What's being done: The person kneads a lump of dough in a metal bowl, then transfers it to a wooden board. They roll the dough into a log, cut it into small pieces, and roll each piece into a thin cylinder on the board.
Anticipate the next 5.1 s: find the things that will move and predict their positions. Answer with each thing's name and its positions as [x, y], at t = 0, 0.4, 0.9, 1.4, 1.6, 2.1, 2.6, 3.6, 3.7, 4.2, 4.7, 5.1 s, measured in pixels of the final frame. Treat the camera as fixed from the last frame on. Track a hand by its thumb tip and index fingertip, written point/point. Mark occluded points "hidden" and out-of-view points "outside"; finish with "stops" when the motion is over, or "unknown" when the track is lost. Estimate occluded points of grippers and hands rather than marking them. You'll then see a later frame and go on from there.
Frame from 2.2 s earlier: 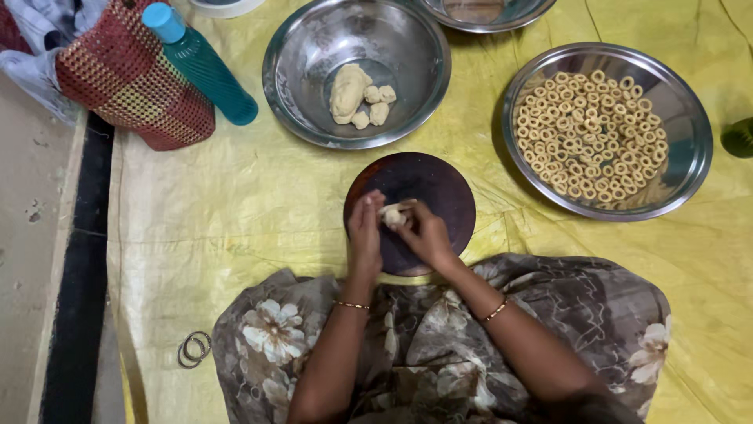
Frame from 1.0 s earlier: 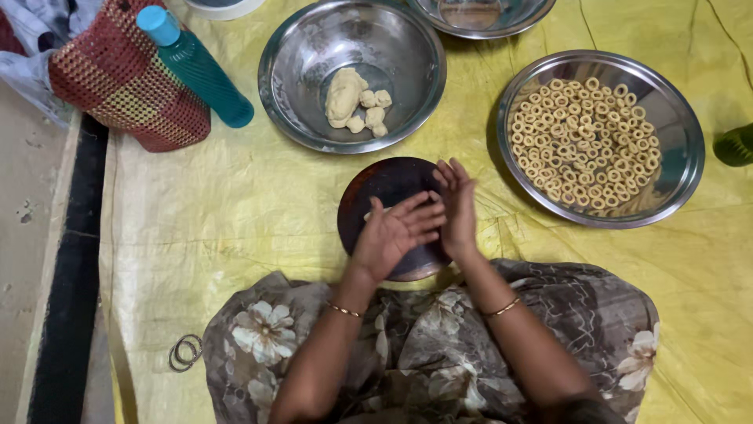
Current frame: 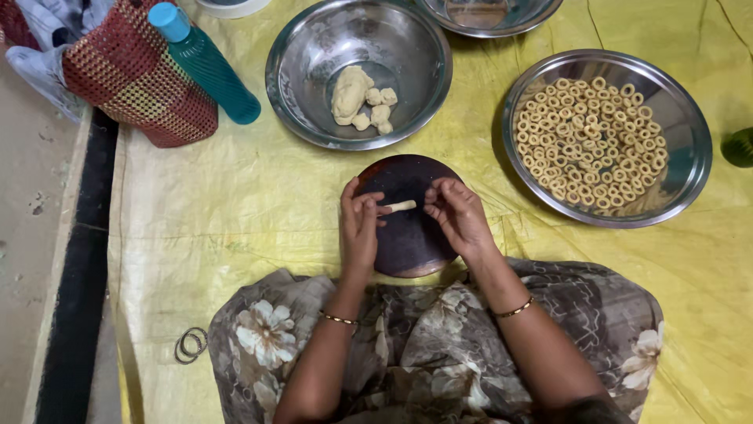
long rolled dough piece: [400, 206] [401, 205] [392, 207] [395, 207] [394, 209] [392, 211] [400, 211] [415, 211] [415, 211] [396, 193] [402, 228] [401, 219]
round dark wooden board: [407, 216] [407, 216] [407, 216] [407, 216] [407, 216] [407, 216] [407, 216] [417, 215] [416, 211] [402, 198] [407, 203] [409, 202]
left hand: [370, 200]/[357, 179] [380, 205]/[364, 177] [380, 205]/[369, 178] [374, 204]/[362, 184] [363, 210]/[352, 192] [362, 210]/[351, 198] [354, 206]/[346, 194] [367, 231]/[357, 222] [360, 222]/[350, 209] [353, 224]/[345, 207] [363, 234]/[357, 208] [364, 235]/[358, 213]
right hand: [446, 186]/[438, 186] [424, 199]/[419, 191] [402, 221]/[402, 205] [431, 193]/[430, 184] [436, 190]/[430, 181] [395, 245]/[399, 206] [370, 213]/[378, 181] [458, 178]/[480, 164] [473, 181]/[488, 175] [400, 173]/[415, 150] [396, 234]/[405, 197] [400, 212]/[409, 178]

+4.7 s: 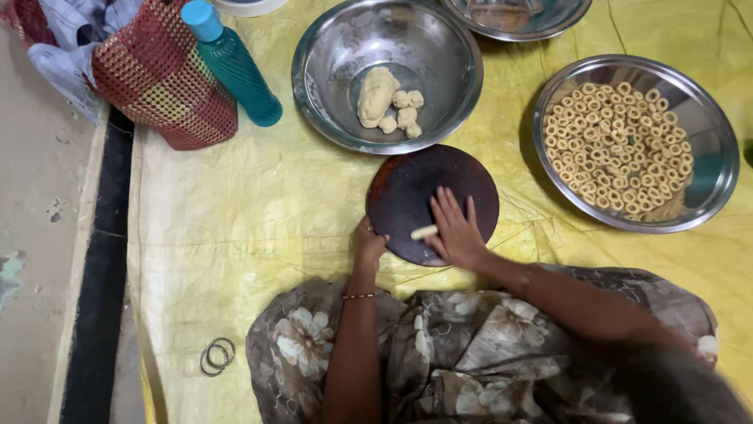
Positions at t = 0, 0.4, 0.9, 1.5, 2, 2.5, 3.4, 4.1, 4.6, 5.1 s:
long rolled dough piece: [431, 231] [428, 221] [433, 223] [434, 229] [411, 213] [413, 224] [416, 221] [426, 239] [414, 201] [434, 227]
left hand: [388, 237]/[382, 210] [389, 237]/[383, 215] [388, 235]/[379, 210] [482, 228]/[451, 196] [478, 200]/[459, 160] [478, 217]/[460, 180] [482, 220]/[471, 180] [490, 272]/[485, 225] [486, 188]/[469, 149] [478, 238]/[461, 195]
right hand: [427, 237]/[435, 200] [430, 215]/[439, 180] [428, 227]/[437, 186] [532, 171]/[549, 156] [533, 164]/[542, 149] [531, 164]/[542, 149] [528, 163]/[531, 148] [526, 164]/[528, 150] stops

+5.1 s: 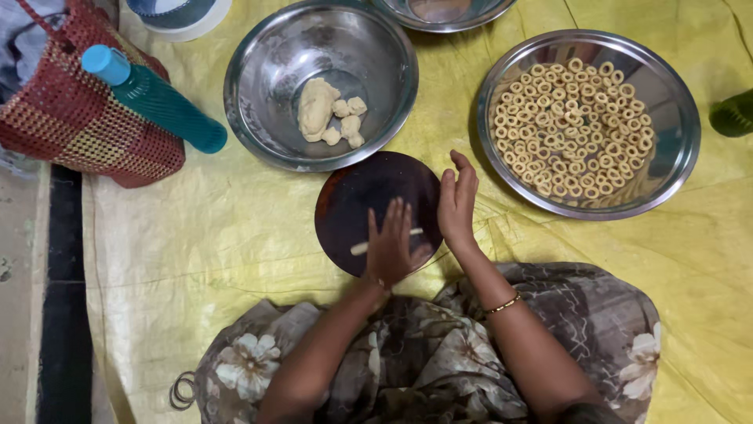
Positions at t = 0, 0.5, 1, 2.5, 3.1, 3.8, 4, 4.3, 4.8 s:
long rolled dough piece: [386, 240] [384, 216] [381, 237] [398, 212] [375, 240] [378, 242] [365, 240] [362, 215] [366, 258]
short dough piece: hidden hidden hidden [349, 201] [349, 201] [359, 182] stops
left hand: [428, 248]/[405, 207] [385, 223]/[368, 196] [379, 234]/[382, 235] [402, 226]/[396, 205] [350, 208]/[336, 189] [382, 206]/[363, 178] [427, 257]/[406, 213] [425, 191]/[403, 154] [428, 294]/[402, 249]
right hand: [449, 172]/[455, 155] [433, 177]/[440, 161] [387, 251]/[373, 221] [406, 202]/[402, 194] [409, 201]/[415, 188] [408, 200]/[414, 185] [413, 195]/[422, 176] [422, 188]/[435, 166] [418, 188]/[433, 164]

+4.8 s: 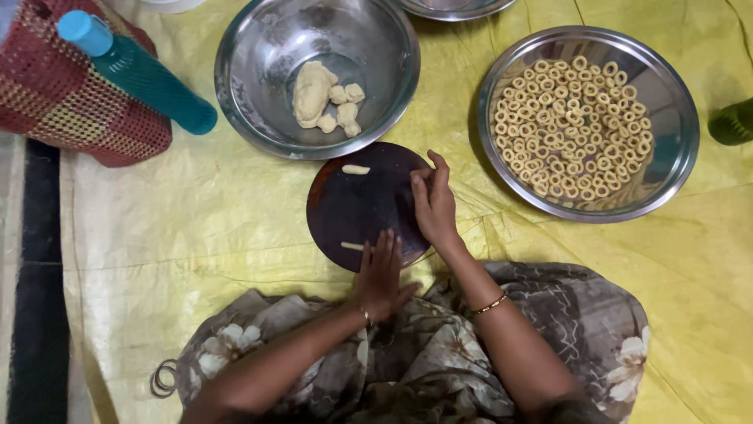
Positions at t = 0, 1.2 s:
long rolled dough piece: [358, 246] [364, 226]
left hand: [419, 286]/[395, 239] [434, 227]/[403, 188]
right hand: [416, 178]/[432, 153] [430, 170]/[449, 147]

